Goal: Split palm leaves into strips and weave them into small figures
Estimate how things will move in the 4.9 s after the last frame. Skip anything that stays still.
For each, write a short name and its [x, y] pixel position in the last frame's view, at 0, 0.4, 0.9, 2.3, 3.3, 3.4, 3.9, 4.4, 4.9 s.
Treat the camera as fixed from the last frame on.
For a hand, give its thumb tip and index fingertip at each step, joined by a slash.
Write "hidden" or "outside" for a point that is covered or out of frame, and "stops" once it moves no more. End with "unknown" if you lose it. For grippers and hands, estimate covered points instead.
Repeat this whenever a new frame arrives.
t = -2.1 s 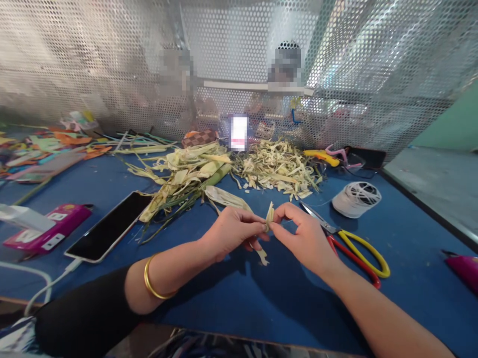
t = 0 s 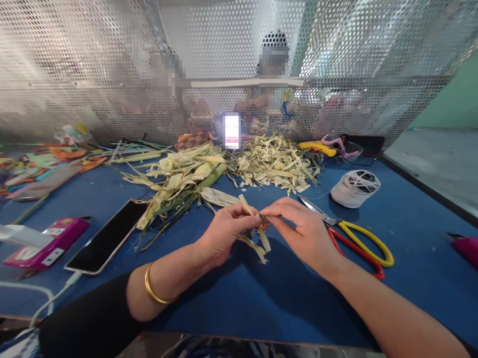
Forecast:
small woven palm leaf figure: [261, 220] [262, 222] [264, 225] [261, 227] [246, 205] [241, 202] [249, 209] [262, 226] [253, 214]
thin white thread: hidden hidden hidden hidden [281, 214] [277, 216] [274, 216] [270, 215] [266, 215]
left hand: [266, 219]/[261, 219] [268, 221]/[262, 220] [272, 226]/[265, 223] [266, 221]/[265, 229] [248, 200]/[249, 207] [241, 196]/[242, 199] [253, 203]/[254, 211] [271, 223]/[266, 228] [259, 210]/[255, 218]
right hand: [270, 216]/[261, 214] [271, 217]/[266, 225] [269, 215]/[278, 232] [270, 219]/[267, 225] [288, 200]/[282, 200] [285, 207]/[280, 208] [268, 221]/[268, 225] [267, 217]/[272, 221] [275, 214]/[276, 222]

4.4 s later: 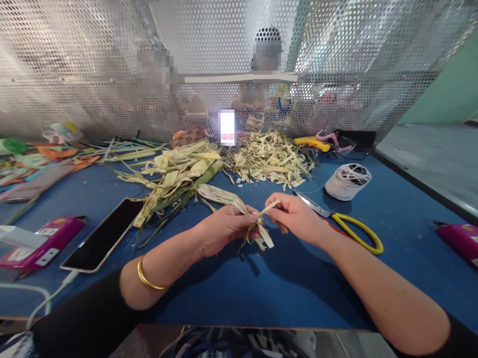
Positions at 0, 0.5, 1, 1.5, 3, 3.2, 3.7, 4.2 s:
small woven palm leaf figure: [258, 219] [249, 208] [257, 219] [261, 233] [261, 214] [254, 207] [255, 219] [255, 209]
left hand: [266, 216]/[262, 221] [255, 204]/[251, 213] [263, 215]/[257, 222] [270, 234]/[264, 239] [266, 218]/[261, 219] [254, 208]/[253, 210] [253, 222]/[258, 227] [256, 210]/[254, 212]
right hand: [263, 210]/[268, 215] [270, 208]/[272, 215] [268, 211]/[267, 216] [266, 216]/[266, 222] [261, 214]/[264, 221] [262, 215]/[261, 222] [266, 220]/[261, 229] [262, 213]/[262, 220]

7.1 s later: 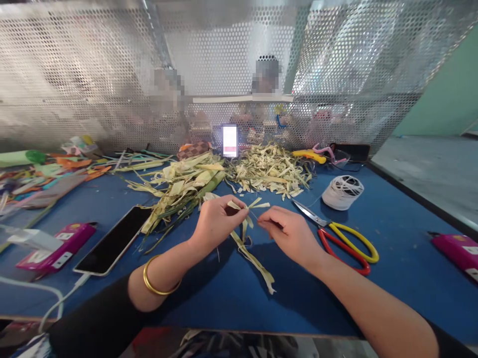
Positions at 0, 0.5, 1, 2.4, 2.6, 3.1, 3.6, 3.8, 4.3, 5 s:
small woven palm leaf figure: [247, 211] [265, 224] [267, 234] [268, 237] [268, 237] [269, 237] [268, 236] [268, 237] [267, 235] [259, 232]
thin white thread: [254, 217] hidden hidden hidden hidden [263, 209] [265, 213] [266, 215] [268, 219] hidden
left hand: [248, 211]/[245, 214] [260, 226]/[260, 227] [261, 231]/[266, 230] [270, 227]/[269, 231] [269, 231]/[271, 232] [272, 229]/[270, 233] [270, 227]/[265, 226] [270, 228]/[265, 226] [270, 226]/[266, 224] [269, 225]/[262, 221]
right hand: [262, 222]/[258, 228] [270, 208]/[266, 214] [271, 225]/[269, 229] [273, 228]/[275, 233] [271, 225]/[276, 232] [274, 214]/[265, 208] [274, 227]/[266, 222] [271, 228]/[266, 228] [271, 225]/[273, 231] [266, 233]/[259, 218]

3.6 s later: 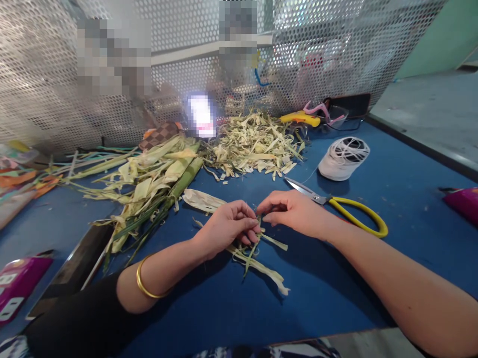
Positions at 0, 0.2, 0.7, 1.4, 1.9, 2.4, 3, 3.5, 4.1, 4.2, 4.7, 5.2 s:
small woven palm leaf figure: [259, 232] [260, 232] [258, 231] [248, 229] [250, 225] [249, 222] [252, 220] [255, 220] [251, 214] stops
long narrow palm leaf strip: [252, 263] [252, 263] [252, 263] [252, 263] [252, 263] [252, 263] [252, 263] [252, 263] [252, 263] [252, 263] [234, 281] [224, 283]
wide pale palm leaf piece: [204, 201] [204, 201] [204, 201] [204, 201] [204, 201] [204, 201] [204, 201] [204, 201] [204, 201] [204, 201] [202, 193] [204, 190]
left hand: [260, 221]/[254, 220] [260, 222]/[254, 221] [260, 219]/[255, 218] [259, 219]/[250, 215] [244, 216]/[249, 219] [245, 210]/[245, 214] [249, 209]/[251, 212] [247, 207]/[249, 210] [239, 205]/[240, 209] [240, 206]/[242, 209] [250, 200]/[248, 204] [246, 194]/[242, 200]
right hand: [266, 219]/[255, 214] [263, 219]/[256, 221] [262, 217]/[264, 224] [256, 227]/[247, 210] [257, 228]/[248, 210] [255, 222]/[247, 211] [258, 211]/[254, 214] [262, 210]/[264, 216] [264, 215]/[270, 222] [259, 215]/[266, 223] [257, 212]/[263, 219] [258, 211]/[266, 220]

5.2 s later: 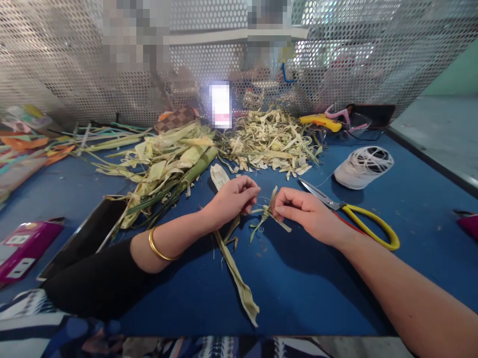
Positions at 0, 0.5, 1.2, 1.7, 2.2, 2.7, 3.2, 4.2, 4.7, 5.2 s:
small woven palm leaf figure: [267, 212] [266, 212] [262, 215] [264, 214] [262, 222] [268, 203] [248, 208] [249, 213] [247, 215] [243, 209]
wide pale palm leaf piece: [220, 179] [223, 177] [231, 177] stops
left hand: [262, 188]/[257, 194] [267, 193]/[261, 201] [264, 198]/[258, 204] [265, 191]/[261, 185] [270, 193]/[269, 182] [273, 201]/[265, 211] [257, 206]/[249, 213] [257, 206]/[251, 213] [259, 213]/[247, 216] [253, 209]/[244, 215]
right hand: [275, 207]/[282, 217] [274, 209]/[280, 218] [272, 213]/[278, 220] [269, 203]/[273, 212] [265, 211]/[268, 218] [278, 190]/[277, 193] [258, 198]/[258, 200] [264, 200]/[264, 200] [264, 198]/[264, 198] [267, 193]/[268, 194]

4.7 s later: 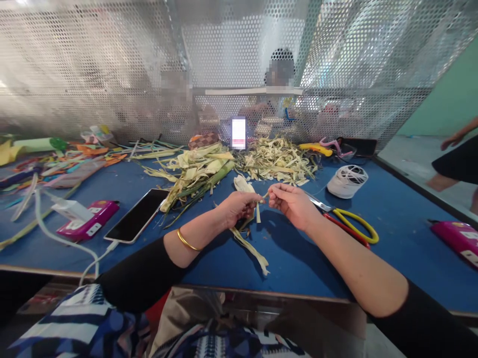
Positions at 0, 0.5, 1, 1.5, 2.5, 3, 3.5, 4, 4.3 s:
small woven palm leaf figure: [258, 202] [255, 198] [254, 199] [266, 192] [255, 180] [253, 179] [251, 174] [250, 173] [249, 177]
red and yellow scissors: [339, 216] [339, 216] [339, 216] [339, 216] [330, 215] [290, 168] [293, 192] [293, 190] [290, 192]
left hand: [266, 201]/[257, 204] [262, 198]/[255, 203] [260, 196]/[256, 203] [274, 191]/[265, 198] [261, 180]/[252, 184] [258, 174]/[255, 181] [253, 170]/[250, 177] stops
right hand: [270, 189]/[270, 191] [272, 186]/[273, 189] [276, 185]/[274, 176] [275, 193]/[276, 201] [342, 225]/[329, 207] [291, 174]/[282, 171] [286, 189]/[279, 193] [289, 185]/[282, 195] [285, 188]/[278, 199]

